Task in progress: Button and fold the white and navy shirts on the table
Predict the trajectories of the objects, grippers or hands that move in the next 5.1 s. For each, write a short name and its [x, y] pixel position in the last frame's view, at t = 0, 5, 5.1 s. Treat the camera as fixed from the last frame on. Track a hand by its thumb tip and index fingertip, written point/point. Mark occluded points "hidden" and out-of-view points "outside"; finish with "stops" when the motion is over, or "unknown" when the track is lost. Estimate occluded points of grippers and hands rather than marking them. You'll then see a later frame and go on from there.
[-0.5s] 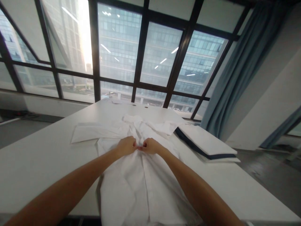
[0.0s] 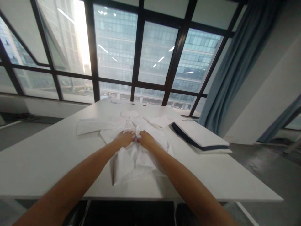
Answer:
white button-up shirt: [136, 148] [62, 141] [62, 141]
white button-up shirt: [200, 134] [147, 151] [145, 164]
left hand: [134, 140]/[136, 137] [117, 149]/[128, 144] [112, 143]/[129, 142]

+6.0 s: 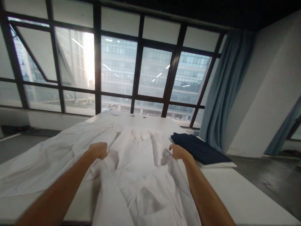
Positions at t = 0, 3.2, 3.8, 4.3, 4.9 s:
white button-up shirt: [141, 176] [138, 163] [139, 169] [139, 170] [138, 162]

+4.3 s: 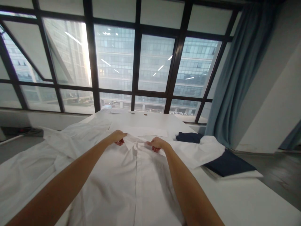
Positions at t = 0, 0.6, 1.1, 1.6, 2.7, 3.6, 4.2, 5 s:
white button-up shirt: [137, 182] [136, 172] [138, 196] [135, 191] [138, 190] [143, 187] [137, 191] [139, 191]
left hand: [128, 134]/[125, 139] [131, 120]/[132, 123] [132, 158]/[133, 156] [131, 155]/[131, 154] [133, 149]/[134, 151] unknown
right hand: [145, 144]/[151, 148] [147, 126]/[146, 128] [132, 156]/[137, 155] unknown

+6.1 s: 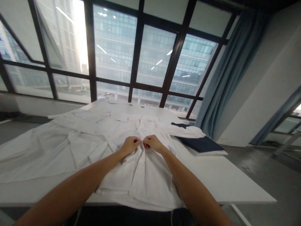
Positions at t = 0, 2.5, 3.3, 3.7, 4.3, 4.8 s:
white button-up shirt: [140, 158] [104, 103] [73, 129] stops
navy shirt: [200, 143] [200, 143] [200, 143] [200, 142] [139, 134] [141, 121]
white packing paper: hidden [136, 130] [140, 114] stops
left hand: [141, 141]/[141, 143] [100, 139]/[105, 129] [109, 133]/[112, 128] [105, 136]/[105, 134] [125, 132]/[123, 130] [139, 127]/[142, 125]
right hand: [143, 142]/[144, 146] [138, 123]/[138, 121] [165, 125]/[168, 123] [185, 126]/[185, 127] [131, 143]/[129, 142] [169, 125]/[163, 128]

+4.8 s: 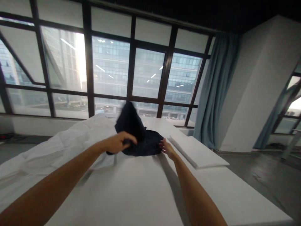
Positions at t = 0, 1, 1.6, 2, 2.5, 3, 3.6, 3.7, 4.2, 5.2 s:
navy shirt: [137, 135] [118, 178] [118, 182] [125, 183] [120, 185] [119, 180] [126, 192] [126, 187] [126, 185] [129, 179]
left hand: [131, 144]/[134, 141] [122, 151]/[132, 143] [123, 158]/[125, 155] [123, 163]/[123, 162] [120, 152]/[121, 151] [81, 131]/[84, 129] [126, 178]/[127, 181] [127, 165]/[128, 167] [115, 157]/[107, 160] [123, 147]/[120, 147]
right hand: [165, 138]/[159, 141] [142, 148]/[138, 147] [146, 147]/[144, 145] [168, 151]/[166, 147] [148, 167]/[144, 160] [169, 144]/[168, 142] [148, 151]/[149, 152] [148, 153]/[150, 150] [152, 151]/[152, 147] [133, 140]/[136, 140]

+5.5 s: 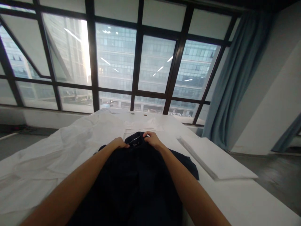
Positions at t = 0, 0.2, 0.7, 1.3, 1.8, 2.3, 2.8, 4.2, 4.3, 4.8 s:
navy shirt: [134, 182] [136, 184] [134, 187] [135, 183] [134, 185] [135, 172] [134, 186] [136, 185] [135, 184] [137, 181]
left hand: [128, 147]/[123, 146] [129, 144]/[128, 142] [130, 136]/[127, 136] [131, 126]/[129, 131] [115, 147]/[113, 144] [120, 131]/[121, 126] unknown
right hand: [144, 140]/[143, 137] [144, 138]/[145, 137] [149, 142]/[152, 142] [149, 128]/[150, 131] [168, 153]/[169, 151] [150, 139]/[151, 135] [135, 154]/[141, 154] [144, 154]/[143, 158] [146, 154]/[144, 157] [142, 152]/[145, 156]

